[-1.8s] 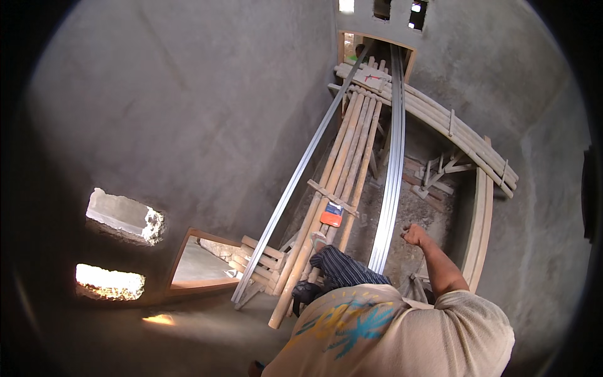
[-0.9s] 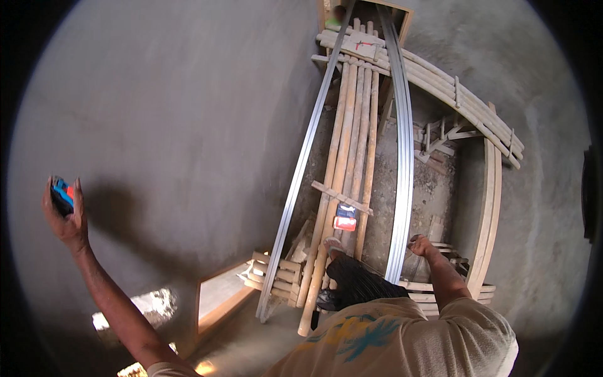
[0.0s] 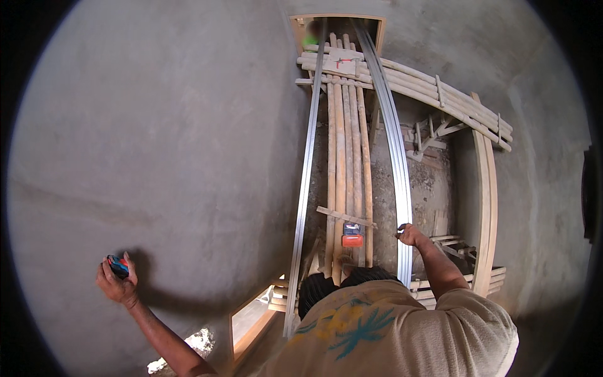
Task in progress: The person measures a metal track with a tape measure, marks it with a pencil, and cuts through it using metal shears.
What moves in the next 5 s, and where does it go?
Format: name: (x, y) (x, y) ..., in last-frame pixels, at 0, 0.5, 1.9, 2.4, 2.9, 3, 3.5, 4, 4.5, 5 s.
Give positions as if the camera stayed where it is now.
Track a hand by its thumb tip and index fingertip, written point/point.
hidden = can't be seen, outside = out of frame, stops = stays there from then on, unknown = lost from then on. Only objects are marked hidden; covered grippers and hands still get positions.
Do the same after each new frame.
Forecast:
blue and black tape measure with yellow blade: (118, 267) (117, 265) (135, 135) (132, 133) (152, 85) (157, 79) (162, 82) (171, 69) (169, 65) (270, 57)
left hand: (121, 254)/(102, 258) (120, 251)/(101, 256) (139, 132)/(120, 131) (138, 124)/(119, 132) (160, 80)/(139, 83) (162, 75)/(144, 77) (168, 77)/(148, 79) (176, 65)/(157, 65) (174, 61)/(158, 63) (276, 52)/(277, 58)
right hand: (394, 236)/(398, 232) (429, 271)/(429, 270) (398, 167)/(403, 169) (388, 142)/(394, 143) (372, 111)/(376, 112) (371, 107)/(375, 107) (353, 102)/(355, 104) (338, 99)/(341, 100) (339, 99)/(342, 98) (345, 70)/(349, 73)

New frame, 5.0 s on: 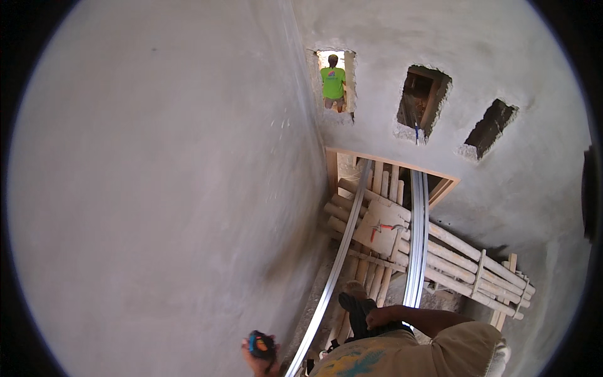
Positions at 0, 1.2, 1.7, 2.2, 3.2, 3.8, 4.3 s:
blue and black tape measure with yellow blade: (261, 346) (312, 321) (319, 283) (306, 278) (302, 278) (311, 286) (316, 304)
left hand: (270, 338)/(273, 337) (315, 322)/(312, 319) (317, 277)/(319, 277) (300, 275)/(309, 272) (299, 276)/(300, 274) (310, 286)/(309, 284) (312, 313)/(314, 316)
right hand: (368, 331)/(372, 327) (316, 318)/(317, 319) (320, 277)/(318, 277) (310, 269)/(309, 271) (303, 274)/(300, 272) (317, 273)/(317, 271) (354, 212)/(356, 213)

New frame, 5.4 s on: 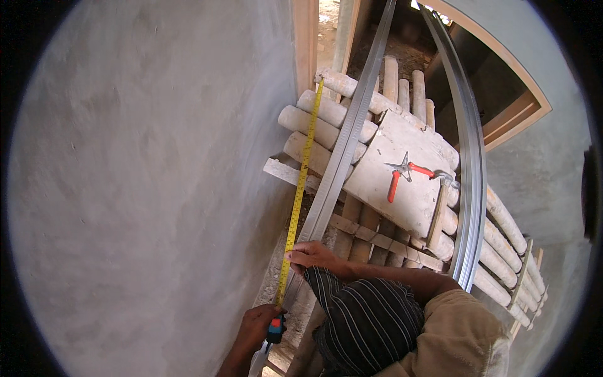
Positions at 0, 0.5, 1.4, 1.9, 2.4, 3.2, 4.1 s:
blue and black tape measure with yellow blade: (275, 329) (246, 371) (276, 327) (283, 302) (290, 284) (292, 281) (249, 355)
left hand: (279, 313)/(283, 314) (247, 360)/(252, 359) (278, 310)/(282, 314) (285, 283)/(290, 289) (292, 263)/(296, 268) (296, 259)/(300, 265) (250, 344)/(255, 342)
right hand: (288, 258)/(295, 269) (369, 96)/(363, 102) (355, 111)/(351, 112) (348, 127)/(346, 129) (338, 158)/(333, 163) (335, 162)/(331, 167) (350, 110)/(349, 113)

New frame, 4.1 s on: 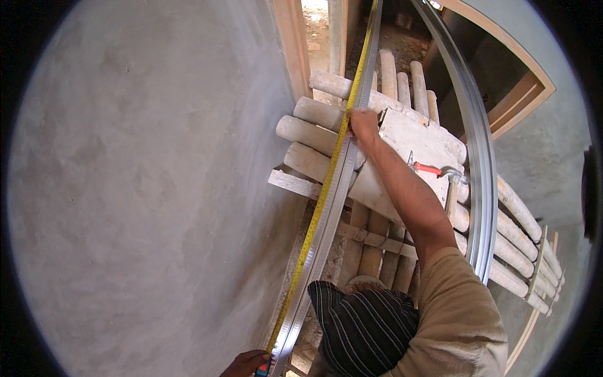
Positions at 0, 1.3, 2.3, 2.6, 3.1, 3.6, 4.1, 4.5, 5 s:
blue and black tape measure with yellow blade: (263, 369) (287, 327) (290, 346) (292, 343) (296, 335) (297, 331) (298, 327) (301, 323) (306, 313)
left hand: (266, 356)/(271, 354) (287, 310)/(293, 312) (290, 331)/(295, 331) (293, 328)/(298, 328) (296, 321)/(300, 322) (298, 318)/(301, 318) (298, 314)/(301, 316) (302, 310)/(305, 310) (306, 299)/(309, 302)
right hand: (349, 113)/(347, 116) (353, 106)/(348, 107) (345, 103)/(341, 105) (350, 100)/(347, 102) (355, 91)/(350, 91) (361, 92)/(356, 91) (364, 95)/(359, 95) (364, 94)/(360, 95) (364, 88)/(359, 89)

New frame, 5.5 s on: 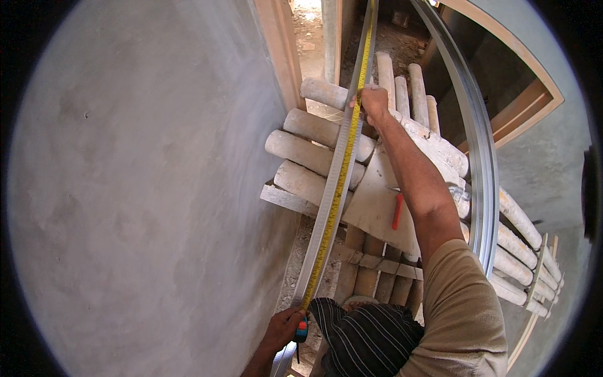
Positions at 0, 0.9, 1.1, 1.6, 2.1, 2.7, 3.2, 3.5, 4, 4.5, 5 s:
blue and black tape measure with yellow blade: (301, 330) (291, 330) (290, 328) (289, 325) (279, 324) (279, 314) (272, 326) (267, 347) (258, 362) (259, 369) (261, 371)
long silver metal track: (318, 236) (318, 236) (318, 236) (321, 256) (312, 260) (308, 260) (310, 267) (295, 282) (276, 290) (270, 295) (265, 305)
left hand: (302, 313)/(306, 313) (292, 312)/(296, 315) (290, 312)/(292, 312) (290, 310)/(295, 313) (282, 306)/(287, 311) (282, 295)/(288, 298) (275, 308)/(281, 313) (270, 330)/(276, 334) (259, 347)/(264, 348) (258, 354)/(261, 354) (259, 355)/(263, 355)
right hand: (360, 93)/(356, 95) (361, 148)/(359, 153) (347, 211)/(345, 210) (339, 259)/(339, 257) (322, 268)/(320, 269) (299, 286)/(293, 290) (304, 257)/(301, 264) (318, 197)/(312, 204) (326, 135)/(320, 141) (315, 145)/(312, 150) (314, 149)/(308, 154)

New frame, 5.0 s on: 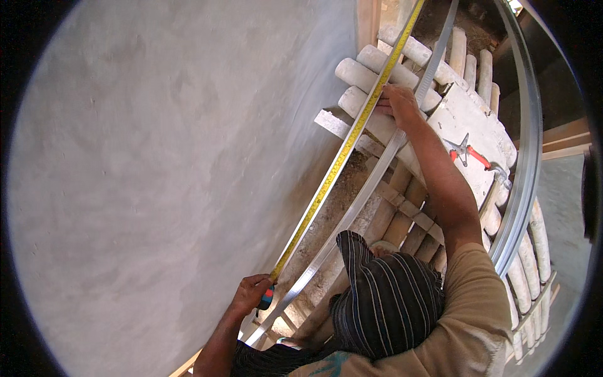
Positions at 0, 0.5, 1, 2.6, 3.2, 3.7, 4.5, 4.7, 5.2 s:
blue and black tape measure with yellow blade: (266, 298) (264, 294) (263, 295) (230, 323) (229, 321) (233, 315) (238, 305) (240, 300) (246, 291)
long silver metal track: (307, 213) (303, 217) (303, 218) (264, 272) (280, 241) (251, 278) (248, 285) (250, 279) (256, 271)
red-handled metal shears: (463, 153) (463, 153) (463, 153) (463, 153) (463, 153) (460, 155) (448, 128) (305, 281) (283, 291)
left hand: (269, 280)/(272, 282) (266, 278)/(270, 280) (267, 280)/(271, 282) (232, 306)/(240, 307) (229, 304)/(235, 307) (235, 298)/(238, 301) (240, 295)/(242, 292) (243, 293)/(245, 287) (247, 286)/(251, 279)
right hand: (384, 85)/(376, 89) (343, 191)/(348, 201) (305, 221)/(304, 227) (376, 80)/(374, 83) (405, 112)/(414, 107) (450, 166)/(466, 143) (449, 126)/(440, 122) (323, 259)/(319, 238) (294, 297)/(298, 291)

